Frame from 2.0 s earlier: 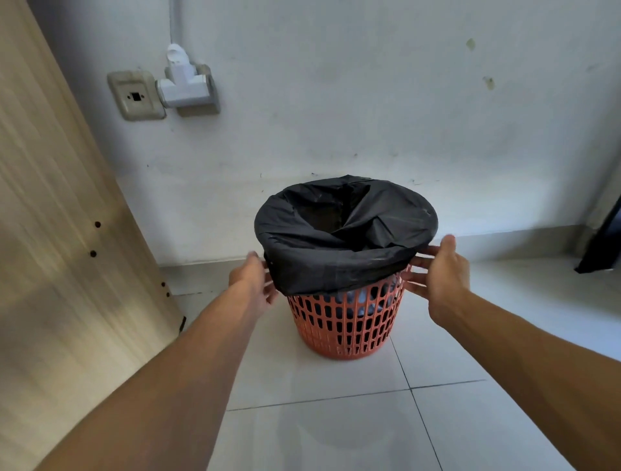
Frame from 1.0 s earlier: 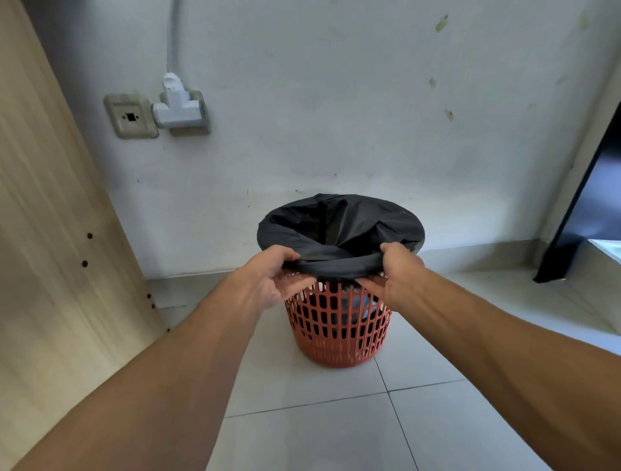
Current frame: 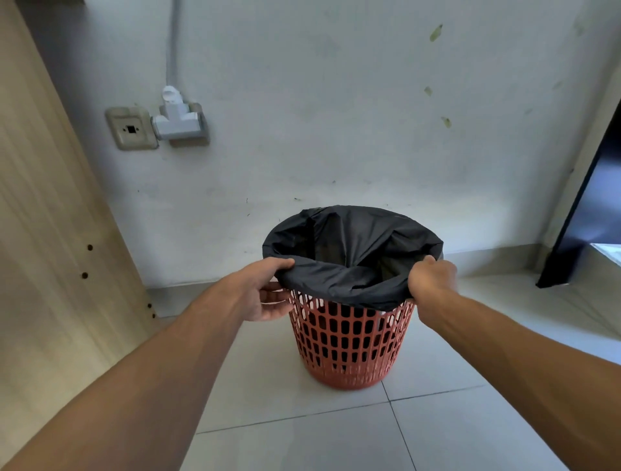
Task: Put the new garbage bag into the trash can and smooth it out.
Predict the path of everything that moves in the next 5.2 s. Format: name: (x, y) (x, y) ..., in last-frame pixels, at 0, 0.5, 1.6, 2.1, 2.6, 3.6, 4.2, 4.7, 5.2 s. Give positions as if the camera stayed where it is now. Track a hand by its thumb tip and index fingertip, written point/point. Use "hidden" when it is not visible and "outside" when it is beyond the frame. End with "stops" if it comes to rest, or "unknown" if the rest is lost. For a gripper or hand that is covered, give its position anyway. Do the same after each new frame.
red plastic mesh trash can: (349, 332) (354, 327) (372, 316) (381, 313) (380, 312) (377, 303) (379, 300) (379, 315) (374, 327)
black garbage bag: (352, 255) (334, 251) (370, 314) (380, 311) (380, 316) (377, 302) (382, 300) (381, 315) (374, 327)
left hand: (299, 266)/(290, 286) (258, 268)/(268, 269) (294, 219)/(277, 257) (310, 214)/(291, 249) (310, 216)/(286, 247) (294, 214)/(282, 253) (298, 214)/(288, 254) (299, 218)/(282, 259) (294, 227)/(272, 266)
right hand: (428, 261)/(429, 268) (414, 249)/(415, 263) (360, 312)/(355, 290) (349, 311)/(346, 294) (360, 297)/(346, 287) (338, 299)/(339, 289) (322, 327)/(326, 321) (337, 360)/(346, 357) (341, 351)/(343, 339)

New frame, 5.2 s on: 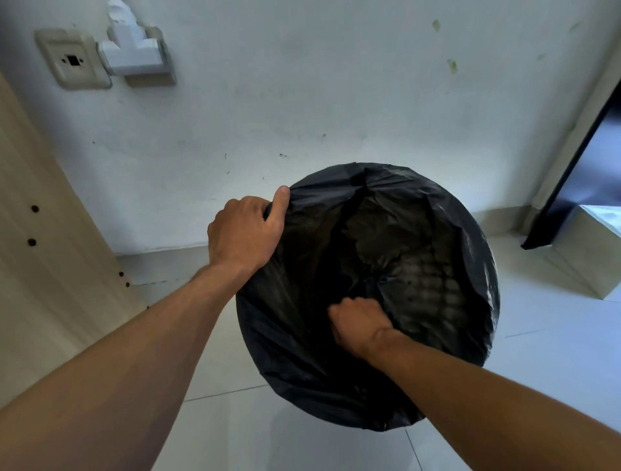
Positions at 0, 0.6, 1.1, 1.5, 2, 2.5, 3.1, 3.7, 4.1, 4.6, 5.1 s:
red plastic mesh trash can: (372, 294) (375, 303) (385, 317) (398, 290) (393, 293) (402, 278) (313, 286) (298, 295) (312, 286) (320, 293) (325, 300)
black garbage bag: (369, 293) (373, 301) (382, 318) (389, 296) (383, 296) (395, 279) (351, 206) (300, 207) (312, 199) (322, 203) (331, 207)
left hand: (281, 183)/(257, 229) (300, 186)/(268, 230) (335, 190)/(294, 227) (324, 180)/(296, 226) (319, 183)/(292, 230) (317, 177)/(298, 227) (255, 177)/(255, 204) (230, 233)/(236, 233) (276, 230)/(272, 232) (284, 221)/(284, 245) (281, 243)/(281, 248)
right hand: (332, 317)/(334, 305) (357, 343)/(362, 313) (398, 267)/(398, 244) (345, 208)/(328, 221) (354, 254)/(377, 242) (310, 237)/(295, 252) (295, 199)/(298, 220) (307, 261)/(306, 245) (359, 237)/(406, 223) (367, 231)/(362, 236) (360, 236)/(362, 242)

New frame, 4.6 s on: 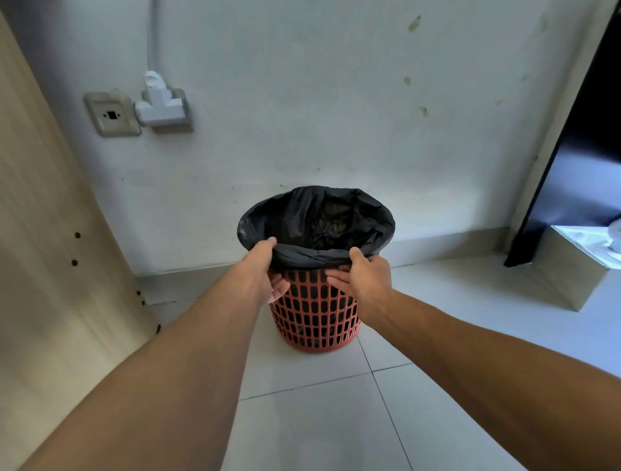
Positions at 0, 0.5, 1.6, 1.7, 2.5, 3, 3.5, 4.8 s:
red plastic mesh trash can: (315, 303) (320, 309) (317, 318) (318, 318) (292, 327) (293, 317) (307, 314) (324, 319)
black garbage bag: (316, 227) (324, 231) (319, 239) (319, 239) (291, 248) (290, 239) (308, 233) (328, 239)
left hand: (285, 243)/(285, 263) (282, 260)/(282, 265) (256, 251)/(257, 252) (256, 257)/(257, 253) (210, 258)/(212, 257) (222, 253)/(232, 248) (264, 263)/(265, 258) (258, 248)/(262, 254)
right hand: (353, 250)/(351, 255) (348, 254)/(351, 259) (383, 253)/(379, 259) (383, 252)/(384, 258) (363, 239)/(356, 246) (365, 233)/(357, 250) (360, 248)/(368, 259) (393, 256)/(399, 261)

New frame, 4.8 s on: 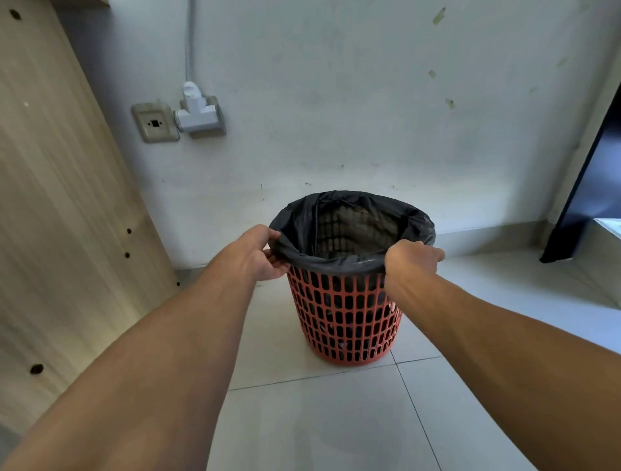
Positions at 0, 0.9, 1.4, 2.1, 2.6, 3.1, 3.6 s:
red plastic mesh trash can: (347, 309) (341, 330) (341, 325) (344, 324) (334, 325) (325, 330) (300, 344)
black garbage bag: (351, 232) (346, 235) (348, 236) (351, 234) (336, 234) (324, 233) (292, 264)
left hand: (285, 242)/(289, 247) (268, 254)/(277, 251) (278, 249)/(285, 254) (283, 253)/(287, 252) (276, 255)/(279, 255) (258, 260)/(265, 253) (213, 268)/(200, 261)
right hand: (416, 249)/(422, 254) (275, 284)/(275, 244) (316, 277)/(309, 267) (312, 272)/(299, 257) (302, 279)/(294, 260) (297, 296)/(267, 273) (333, 242)/(354, 224)

